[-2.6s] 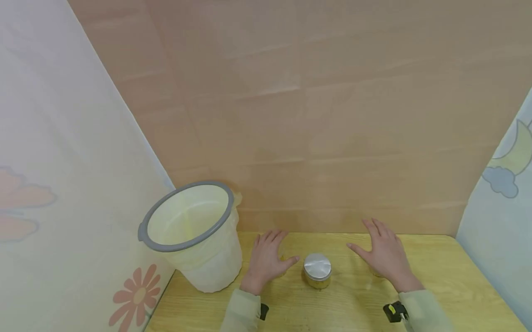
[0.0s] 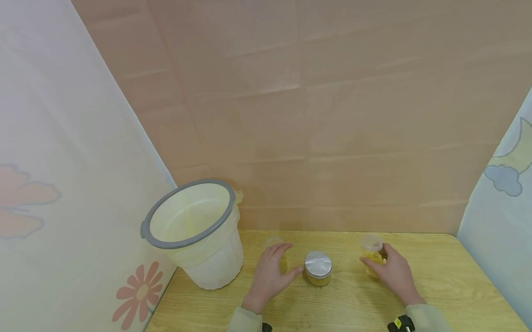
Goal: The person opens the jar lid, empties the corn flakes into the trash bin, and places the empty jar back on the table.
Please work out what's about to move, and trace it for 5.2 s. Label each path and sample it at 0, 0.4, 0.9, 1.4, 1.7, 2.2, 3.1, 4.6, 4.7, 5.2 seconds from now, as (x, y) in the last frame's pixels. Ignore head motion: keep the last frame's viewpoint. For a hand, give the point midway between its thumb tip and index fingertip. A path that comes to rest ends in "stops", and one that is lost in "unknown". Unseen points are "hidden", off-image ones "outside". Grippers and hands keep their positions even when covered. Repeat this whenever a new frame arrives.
clear plastic jar: (372, 258) (361, 247) (348, 249) (330, 255) (324, 256) (317, 261) (316, 268) (318, 274) (320, 277) (315, 276)
translucent plastic jar lid: (372, 243) (360, 234) (343, 235) (327, 240) (323, 240) (320, 245) (318, 250) (320, 258) (321, 259) (315, 259)
left hand: (301, 260) (302, 256) (311, 254) (322, 260) (330, 269) (329, 268) (334, 271) (337, 284) (339, 288) (335, 284)
right hand: (375, 255) (362, 249) (346, 252) (329, 259) (322, 260) (319, 254) (311, 256) (313, 263) (314, 265) (327, 259)

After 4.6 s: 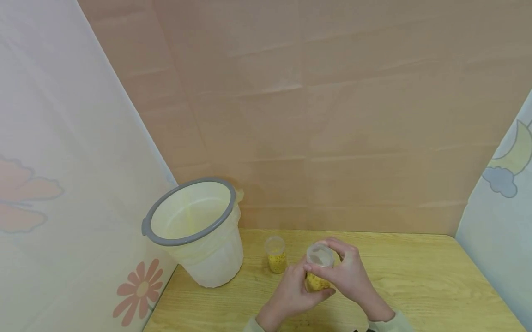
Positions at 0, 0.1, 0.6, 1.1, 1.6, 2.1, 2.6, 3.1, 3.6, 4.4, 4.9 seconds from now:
right hand: (314, 261) (315, 263) (327, 257) (324, 260) (311, 268) (317, 264) (326, 263) (318, 266) (312, 265) (324, 263) (316, 262)

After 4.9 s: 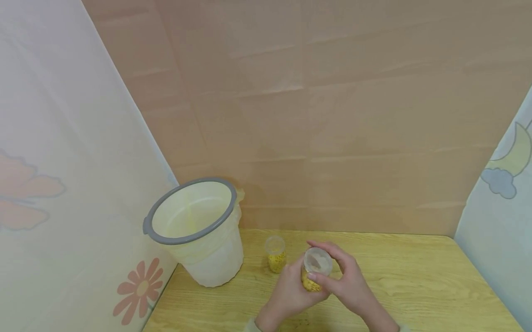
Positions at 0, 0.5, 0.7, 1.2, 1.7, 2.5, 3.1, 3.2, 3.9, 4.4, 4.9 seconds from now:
clear plastic jar: (313, 275) (313, 275) (313, 274) (307, 269) (294, 263) (261, 246) (243, 239) (238, 239) (196, 234) (177, 230) (172, 228)
translucent plastic jar lid: (318, 260) (321, 254) (322, 253) (330, 250) (332, 259) (332, 262) (336, 259) (337, 259) (340, 262) (342, 263) (345, 262)
left hand: (333, 278) (333, 278) (332, 278) (324, 281) (311, 274) (275, 253) (254, 243) (248, 240) (198, 237) (177, 235) (171, 232)
right hand: (315, 261) (321, 257) (323, 255) (331, 252) (331, 262) (329, 264) (332, 262) (332, 261) (337, 265) (339, 265) (343, 266)

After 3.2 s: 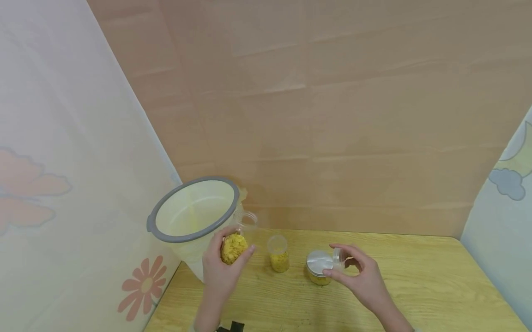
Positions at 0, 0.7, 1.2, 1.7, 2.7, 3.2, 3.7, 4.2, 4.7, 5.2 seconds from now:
clear plastic jar: (239, 239) (198, 233) (179, 229) (175, 226) (172, 231) (173, 233) (171, 234) stops
translucent plastic jar lid: (338, 260) (342, 263) (344, 264) (347, 263) (347, 264) (347, 264) (348, 265) stops
left hand: (249, 240) (199, 236) (179, 234) (173, 231) (171, 233) stops
right hand: (334, 262) (339, 266) (341, 266) (345, 267) stops

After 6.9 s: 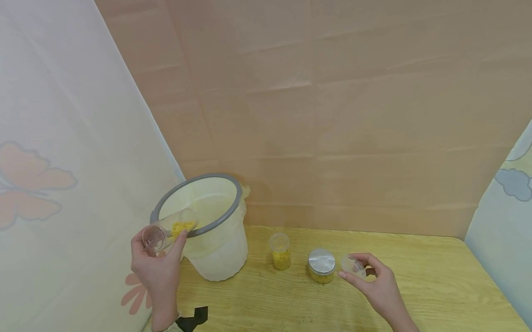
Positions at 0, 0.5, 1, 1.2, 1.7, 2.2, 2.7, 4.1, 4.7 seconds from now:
clear plastic jar: (170, 231) (171, 228) (172, 227) (172, 226) (171, 224) (175, 211) (177, 205) (179, 206) (187, 206)
left hand: (171, 231) (171, 230) (172, 228) (173, 228) (173, 224) (182, 214) (182, 208) (177, 209) (193, 208)
right hand: (351, 268) (352, 269) (352, 269) (352, 270) (353, 270) (353, 270) (353, 270) (356, 272) (361, 264)

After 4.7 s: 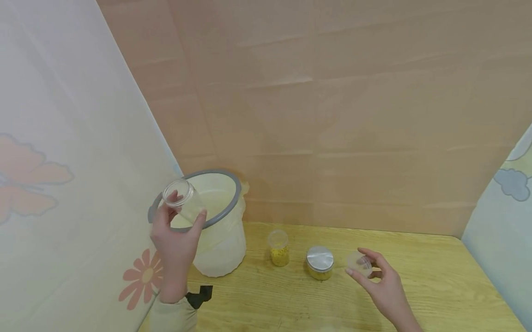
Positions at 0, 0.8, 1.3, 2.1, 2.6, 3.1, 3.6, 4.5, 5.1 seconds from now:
clear plastic jar: (185, 202) (257, 227) (292, 244) (341, 286) (358, 275) (367, 269) (379, 268) stops
translucent plastic jar lid: (359, 264) (369, 265) (378, 268) (381, 281) (388, 290) (394, 289) (397, 287) (407, 280) (406, 279)
left hand: (191, 204) (263, 230) (301, 249) (351, 293) (368, 281) (378, 274) (387, 272) (384, 277) (380, 278)
right hand: (360, 262) (371, 265) (383, 267) (386, 283) (394, 291) (401, 290) (406, 289) (416, 285) (416, 283)

